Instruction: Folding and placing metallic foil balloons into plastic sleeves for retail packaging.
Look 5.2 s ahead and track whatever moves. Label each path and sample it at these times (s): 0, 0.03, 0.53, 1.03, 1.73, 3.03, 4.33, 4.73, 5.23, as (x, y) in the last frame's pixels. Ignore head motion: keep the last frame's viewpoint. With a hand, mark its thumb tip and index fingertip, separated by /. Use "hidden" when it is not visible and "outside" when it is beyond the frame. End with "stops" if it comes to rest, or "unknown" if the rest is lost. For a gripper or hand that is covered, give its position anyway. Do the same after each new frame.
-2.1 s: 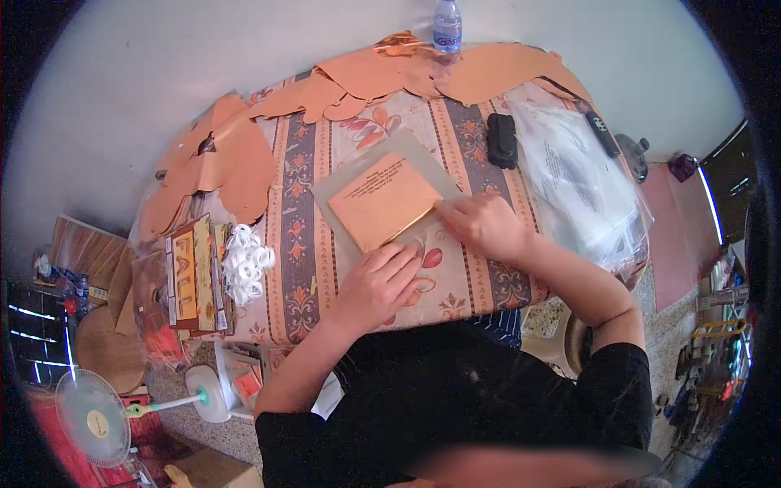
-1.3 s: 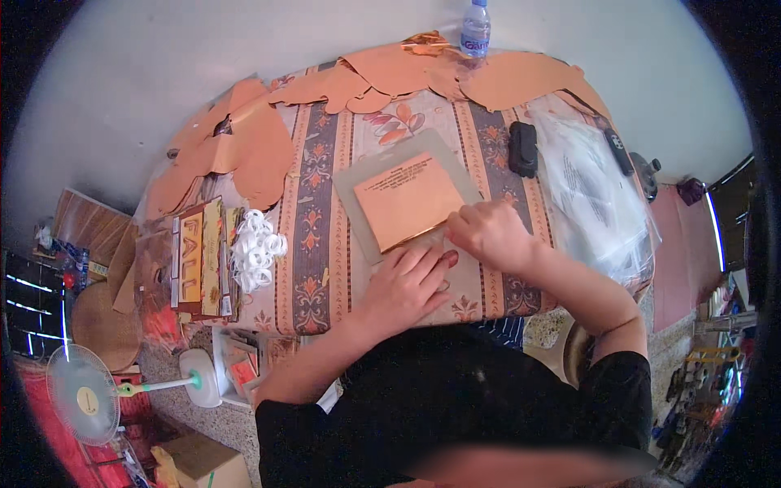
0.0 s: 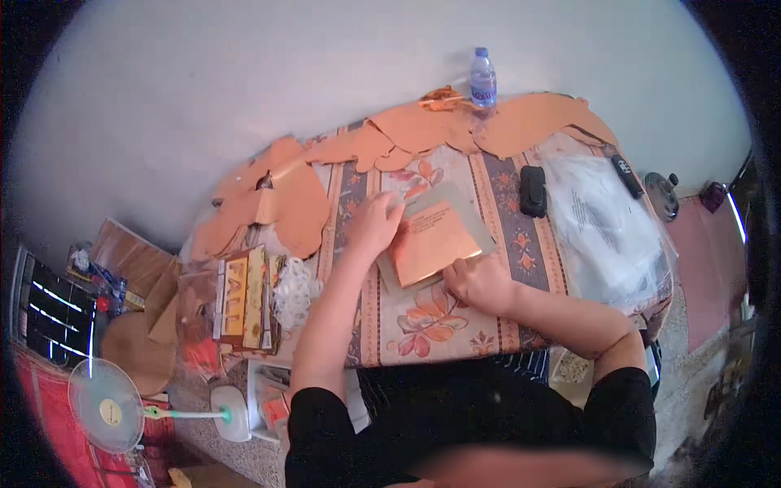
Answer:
clear sleeve with folded copper balloons: (431, 242) (429, 242) (425, 245) (420, 246) (419, 249) (420, 250) (431, 258) stops
left hand: (402, 210)/(395, 197) (402, 208)/(394, 196) (388, 206)/(384, 209) (381, 194)/(386, 199) (382, 198)/(387, 203) (380, 204)/(383, 209) (408, 203)/(402, 192) (462, 336)/(459, 318) (459, 340)/(461, 318)
right hand: (453, 285)/(459, 278) (453, 285)/(459, 277) (459, 284)/(458, 272) (459, 285)/(457, 272) (461, 284)/(458, 275) (460, 285)/(461, 277) (467, 290)/(472, 283) (468, 294)/(472, 287) (462, 296)/(465, 291)

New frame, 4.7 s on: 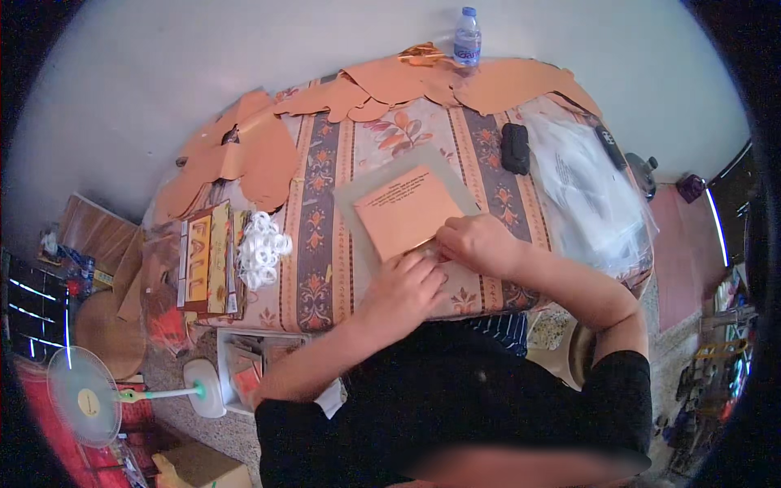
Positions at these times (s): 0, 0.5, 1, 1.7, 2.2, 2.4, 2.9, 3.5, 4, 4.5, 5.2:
clear sleeve with folded copper balloons: (408, 212) (408, 211) (409, 210) (410, 194) (405, 201) (405, 202) (404, 203) (404, 203) (405, 205) (410, 208) (411, 210)
left hand: (442, 295)/(438, 276) (438, 300)/(440, 276) (436, 299)/(440, 276) (438, 221)/(437, 207) (447, 233)/(444, 207) (444, 226)/(441, 207) (440, 222)/(441, 206) (441, 224)/(441, 210) (440, 223)/(442, 206) (390, 218)/(392, 193) (399, 226)/(398, 196)
right hand: (447, 250)/(452, 243) (441, 253)/(444, 248) (461, 265)/(463, 257) (575, 184)/(578, 183) (588, 180)/(592, 179) (573, 190)/(575, 188) (507, 235)/(516, 232) (478, 235)/(483, 226) (476, 224)/(487, 214) (452, 257)/(451, 249) (422, 278)/(413, 265)

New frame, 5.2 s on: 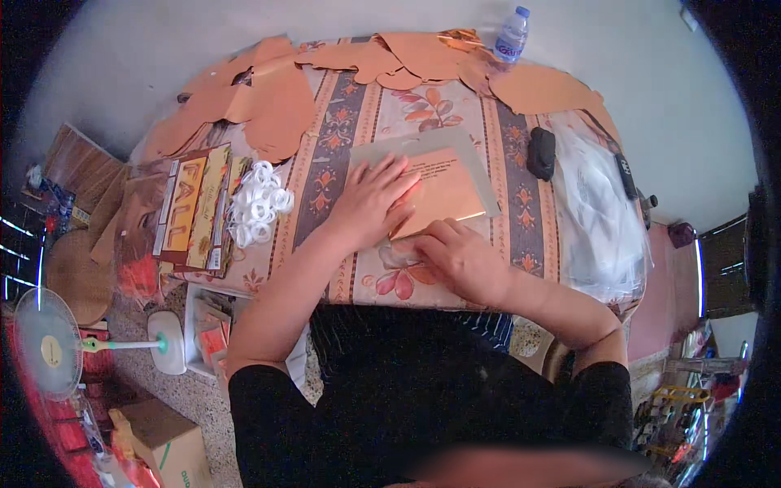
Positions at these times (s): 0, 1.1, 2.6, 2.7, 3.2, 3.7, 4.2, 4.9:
clear sleeve with folded copper balloons: (427, 192) (416, 196) (459, 190) (469, 191) (466, 236) (451, 243) (442, 233) (433, 245)
left hand: (410, 206)/(414, 174) (411, 208)/(415, 175) (411, 213)/(415, 179) (413, 244)/(417, 211) (394, 305)/(399, 285) (390, 298)/(388, 288) (380, 285)/(375, 279) (362, 302)/(347, 278)
right hand: (428, 264)/(420, 249) (411, 265)/(411, 253) (600, 248)/(596, 243) (566, 264)/(563, 263) (500, 291)/(494, 273) (489, 263)/(491, 259) (478, 253)/(483, 249) (473, 250)/(476, 241)

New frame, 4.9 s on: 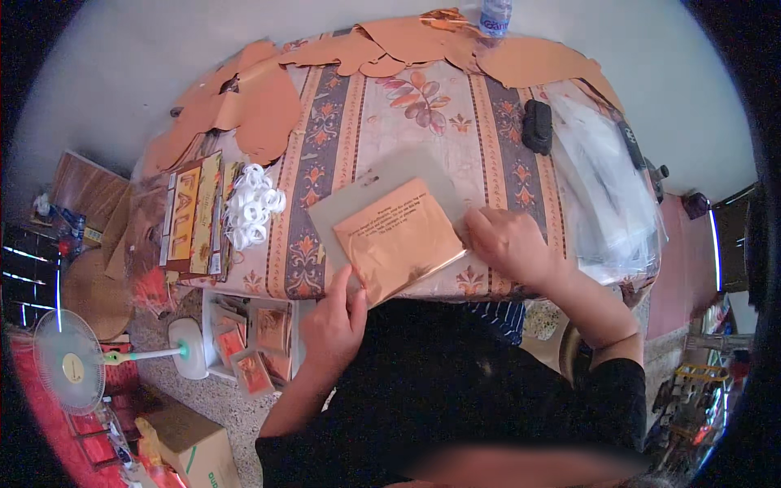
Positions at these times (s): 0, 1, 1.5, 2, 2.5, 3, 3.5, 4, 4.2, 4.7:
clear sleeve with folded copper balloons: (395, 235) (288, 242) (273, 351) (268, 356) (265, 346) stops
copper foil letter A balloon: (246, 100) (246, 100) (246, 100) (246, 100) (246, 100) (246, 100) (243, 99) (255, 95) (214, 104) (213, 90)
left hand: (363, 294)/(346, 271) (272, 268)/(258, 246) (273, 379)/(277, 378) (277, 377)/(281, 373) (324, 319)/(327, 317) (298, 140)/(291, 136) (274, 126)/(265, 131) (237, 97)/(240, 101) (204, 94)/(206, 93) (225, 20)/(223, 23)
right hand: (474, 233)/(476, 224) (392, 208)/(387, 201) (405, 222)/(397, 218) (411, 218)/(405, 216) (413, 218)/(406, 212) (405, 215)/(399, 211) (401, 215)/(394, 210) stops

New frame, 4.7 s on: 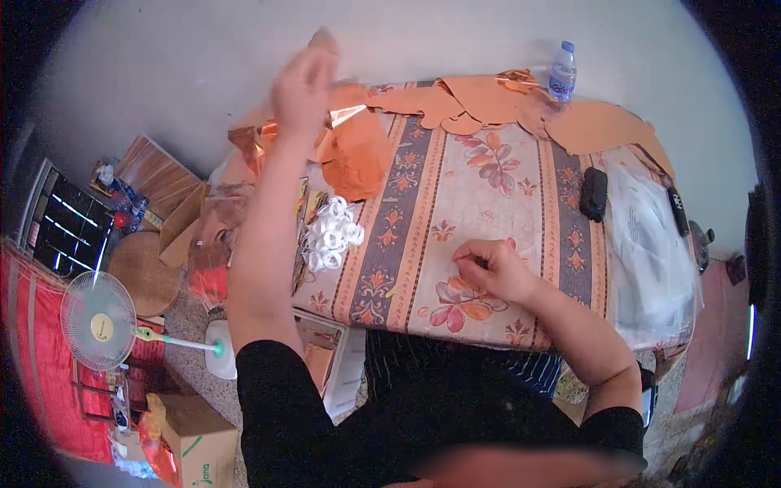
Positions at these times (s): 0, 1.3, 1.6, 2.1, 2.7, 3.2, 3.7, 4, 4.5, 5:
copper foil letter A balloon: (305, 122) (475, 255) (484, 251) (470, 251) (473, 254) (461, 250) (451, 254) (473, 256) (458, 257) (458, 257)
copper foil letter F balloon: (477, 100) (477, 100) (477, 100) (463, 102) (467, 74) (505, 220) (513, 252) (540, 255) (519, 224) (520, 219)
left hand: (325, 63)/(323, 64) (449, 267)/(448, 250) (462, 215)/(459, 202) (463, 223)/(460, 203) (460, 221)/(459, 201) (457, 217)/(455, 199) (454, 213)/(454, 197) (452, 218)/(455, 197) stops
right hand: (459, 262)/(455, 259) (580, 253)/(583, 231) (509, 157)/(510, 144) (433, 137)/(442, 126) (479, 53)/(482, 59) (535, 319)/(531, 312) (559, 242)/(555, 232) (592, 189)/(592, 182) (465, 123)/(466, 100) (491, 243)/(497, 208)

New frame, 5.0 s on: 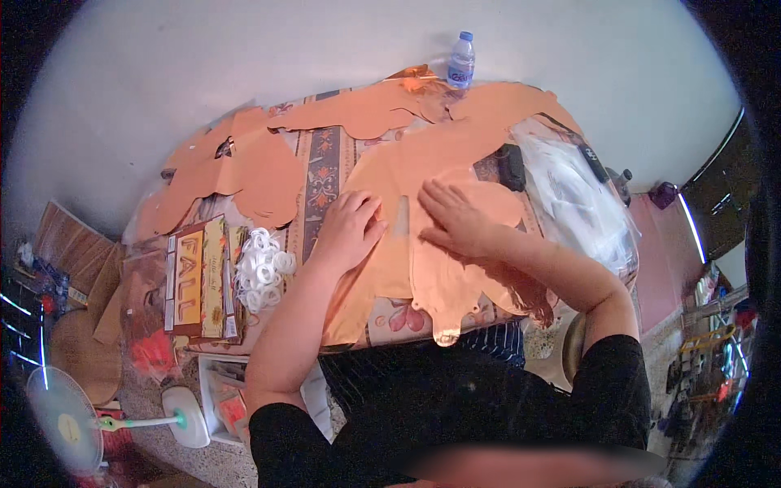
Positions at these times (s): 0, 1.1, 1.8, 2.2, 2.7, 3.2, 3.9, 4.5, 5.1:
copper foil letter A balloon: (397, 259) (372, 278) (372, 272) (375, 267) (373, 265) (367, 271) (371, 273) (369, 274) (376, 271)
copper foil letter F balloon: (449, 207) hidden (421, 237) (424, 234) (426, 228) (417, 222) (420, 221) (418, 221) (427, 219)

